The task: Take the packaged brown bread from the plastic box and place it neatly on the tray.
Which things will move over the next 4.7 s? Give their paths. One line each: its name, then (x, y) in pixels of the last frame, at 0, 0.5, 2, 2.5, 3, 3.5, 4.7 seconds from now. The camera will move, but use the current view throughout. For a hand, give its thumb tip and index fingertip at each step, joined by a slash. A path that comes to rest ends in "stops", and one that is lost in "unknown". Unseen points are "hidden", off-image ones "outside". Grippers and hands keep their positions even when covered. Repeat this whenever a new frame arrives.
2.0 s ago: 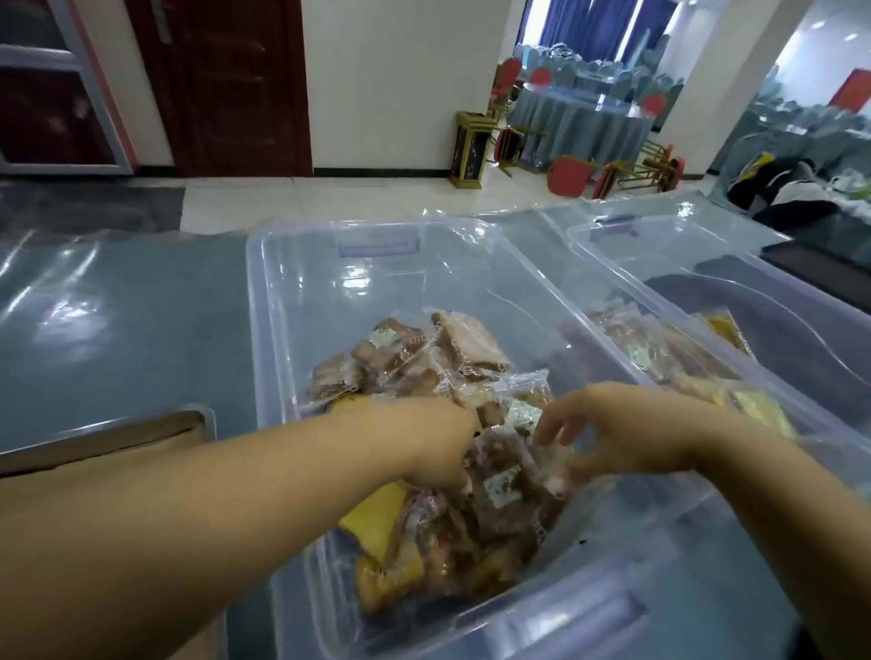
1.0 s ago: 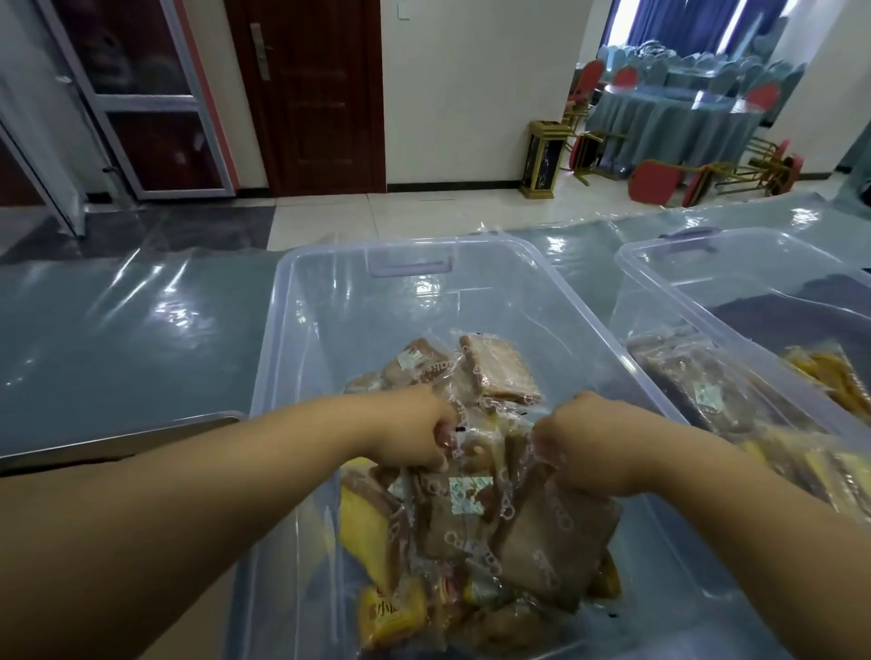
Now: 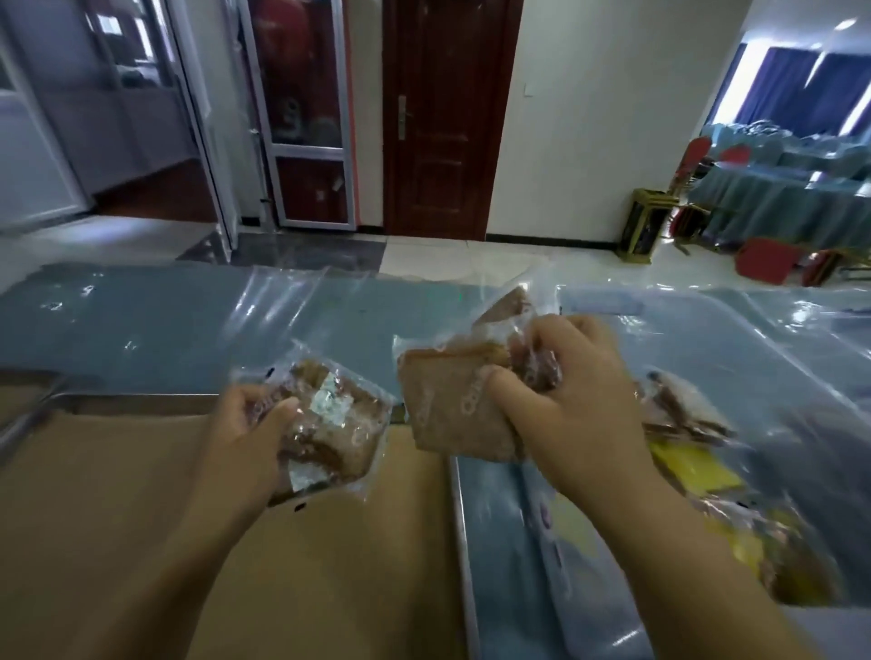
bunch of packaged brown bread slices: (324, 422) (303, 416) (364, 435) (377, 431) stops
bunch of packaged brown bread slices: (470, 388) (398, 436) (427, 437) stops
bunch of packaged brown bread slices: (612, 393) (612, 393) (612, 393) (612, 393) (612, 393) (644, 404) (592, 349)
bunch of packaged brown bread slices: (683, 404) (683, 404) (683, 404) (683, 404) (683, 404) (676, 399) (617, 400)
left hand: (287, 393)/(283, 394) (302, 425)/(297, 411) (377, 480)/(371, 435) (387, 477)/(387, 450) (670, 418)/(641, 399) (642, 433)/(634, 386) (574, 337)/(619, 321)
right hand: (490, 370)/(508, 370) (399, 428)/(409, 422) (429, 466)/(445, 433) (428, 472)/(435, 443) (695, 416)/(693, 392) (696, 446)/(688, 403) (627, 398)/(603, 378)

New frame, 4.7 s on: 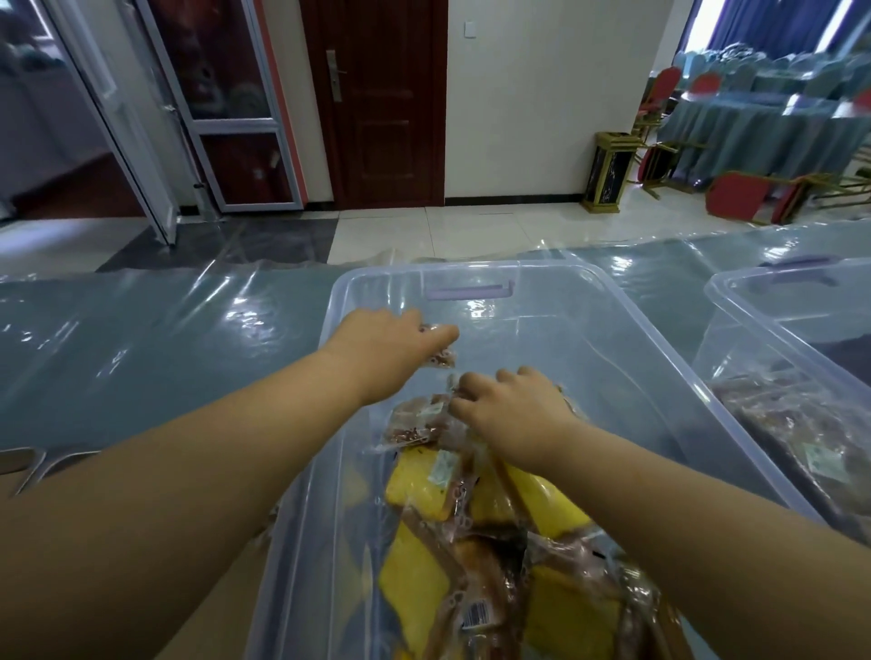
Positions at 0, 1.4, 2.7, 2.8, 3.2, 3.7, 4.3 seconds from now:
bunch of packaged brown bread slices: (435, 351) (124, 346) (88, 498) (88, 503) (99, 482) (61, 493) hidden
bunch of packaged brown bread slices: (465, 415) (336, 328) (76, 509) (74, 519) (113, 494) (83, 515) hidden
left hand: (397, 342)/(454, 315) (56, 364)/outside (47, 569)/(60, 517) (49, 578)/(48, 516) (66, 537)/(78, 486) (18, 581)/(32, 532) outside
right hand: (468, 416)/(445, 390) (389, 239)/(391, 257) (62, 555)/(73, 480) (63, 553)/(81, 495) (111, 521)/(131, 474) (116, 531)/(139, 494) outside/(1, 547)

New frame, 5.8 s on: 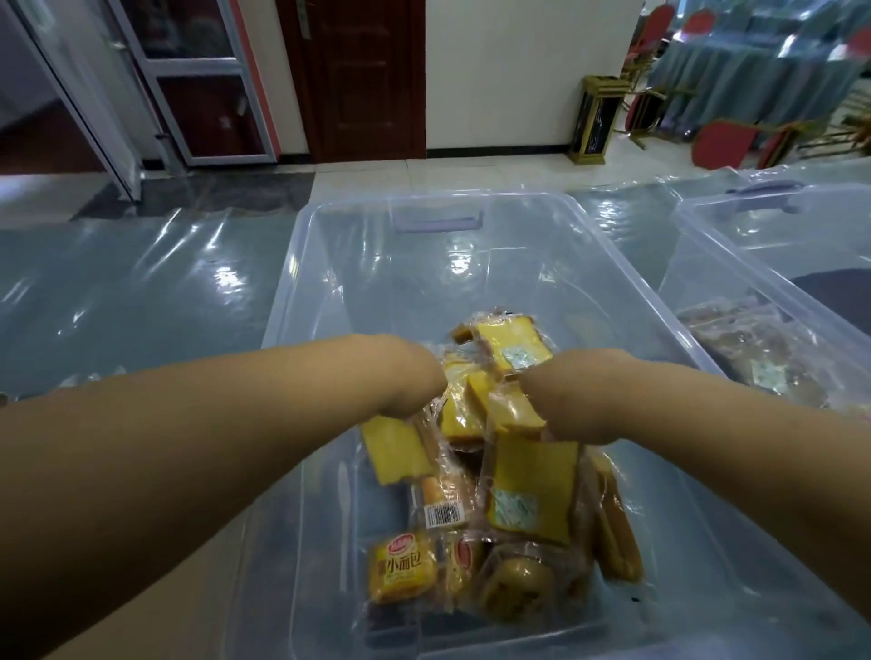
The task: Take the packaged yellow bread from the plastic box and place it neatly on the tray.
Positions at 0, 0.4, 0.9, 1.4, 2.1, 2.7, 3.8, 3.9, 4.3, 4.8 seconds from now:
bunch of packaged yellow bread slices: (400, 446) (396, 439) (407, 395) (409, 379) (413, 367) (188, 205) outside outside outside outside
bunch of packaged yellow bread slices: (531, 483) (527, 428) (525, 372) (515, 360) (501, 379) (320, 197) outside outside outside outside
left hand: (404, 403)/(423, 391) (418, 401)/(435, 383) (422, 352)/(427, 336) (419, 338)/(427, 322) (417, 322)/(420, 308) (130, 166)/(90, 152) outside outside outside outside
right hand: (537, 427)/(536, 407) (531, 362)/(529, 359) (504, 322)/(496, 312) (513, 300)/(514, 300) (514, 324)/(520, 321) (311, 106)/(342, 90) outside outside outside outside

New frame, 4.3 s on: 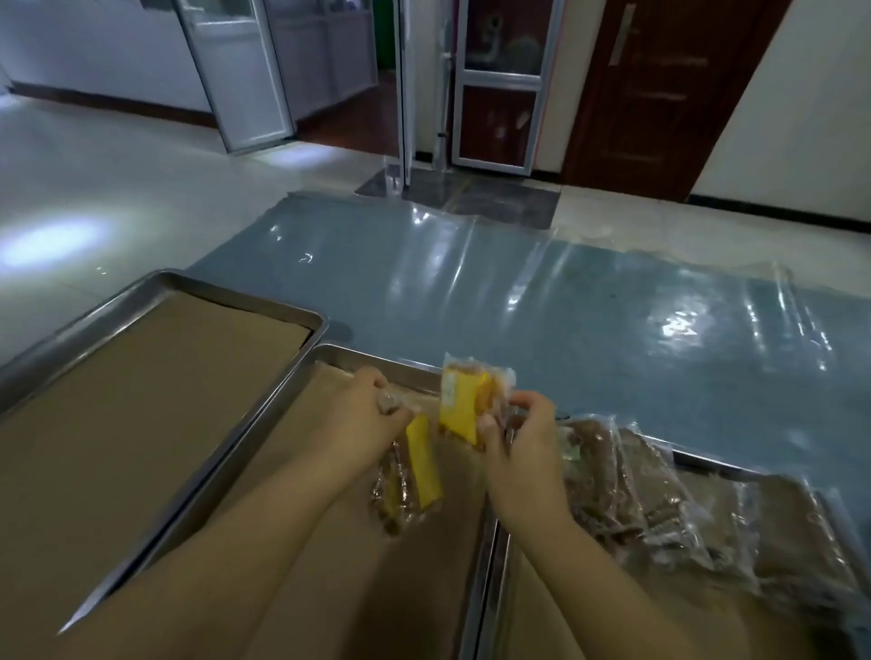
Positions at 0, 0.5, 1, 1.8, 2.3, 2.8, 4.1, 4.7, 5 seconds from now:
bunch of packaged yellow bread slices: (408, 469) (452, 438) (440, 418) (430, 425) stops
bunch of packaged yellow bread slices: (471, 403) (491, 447) (484, 430) (491, 434) stops
left hand: (417, 402)/(389, 381) (456, 444)/(453, 413) (428, 464)/(445, 400) (426, 560)/(435, 516) outside unknown
right hand: (481, 414)/(498, 401) (460, 514)/(485, 451) (467, 466)/(512, 413) (525, 594)/(550, 526) outside unknown

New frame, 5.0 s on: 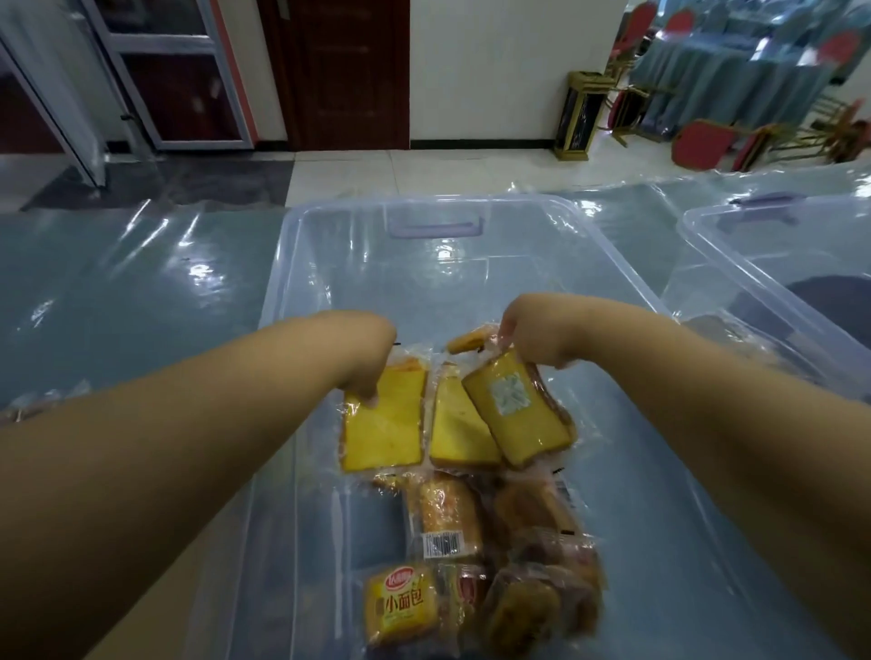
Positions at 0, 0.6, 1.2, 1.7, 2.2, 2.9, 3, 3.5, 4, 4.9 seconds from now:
bunch of packaged yellow bread slices: (384, 416) (388, 422) (437, 415) (440, 419) (405, 331) hidden hidden outside outside outside
bunch of packaged yellow bread slices: (517, 406) (471, 426) (572, 404) (570, 401) (535, 349) hidden hidden hidden outside outside
left hand: (376, 402)/(384, 345) (383, 402)/(387, 351) (443, 384)/(460, 354) (447, 388)/(464, 358) (396, 309)/(385, 263) unknown
right hand: (528, 343)/(514, 343) (477, 396)/(484, 381) (560, 367)/(562, 345) (560, 358)/(567, 355) (528, 293)/(553, 289) unknown

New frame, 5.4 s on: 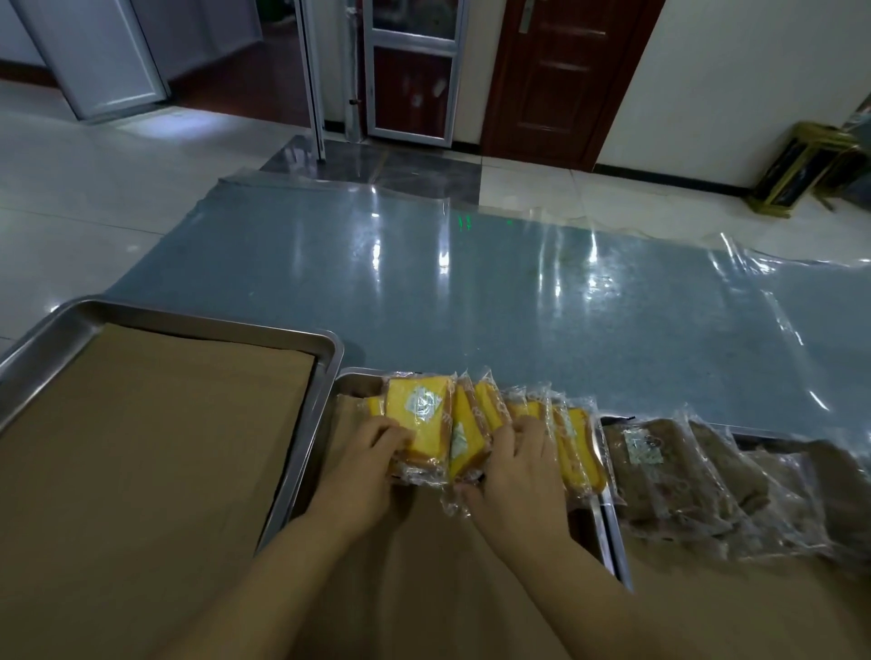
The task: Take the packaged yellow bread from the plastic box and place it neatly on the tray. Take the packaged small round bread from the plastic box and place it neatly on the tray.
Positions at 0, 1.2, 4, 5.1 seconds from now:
bunch of packaged yellow bread slices: (416, 422) (399, 431) stops
left hand: (386, 474)/(412, 431) outside outside unknown
right hand: (453, 477)/(487, 437) outside outside outside

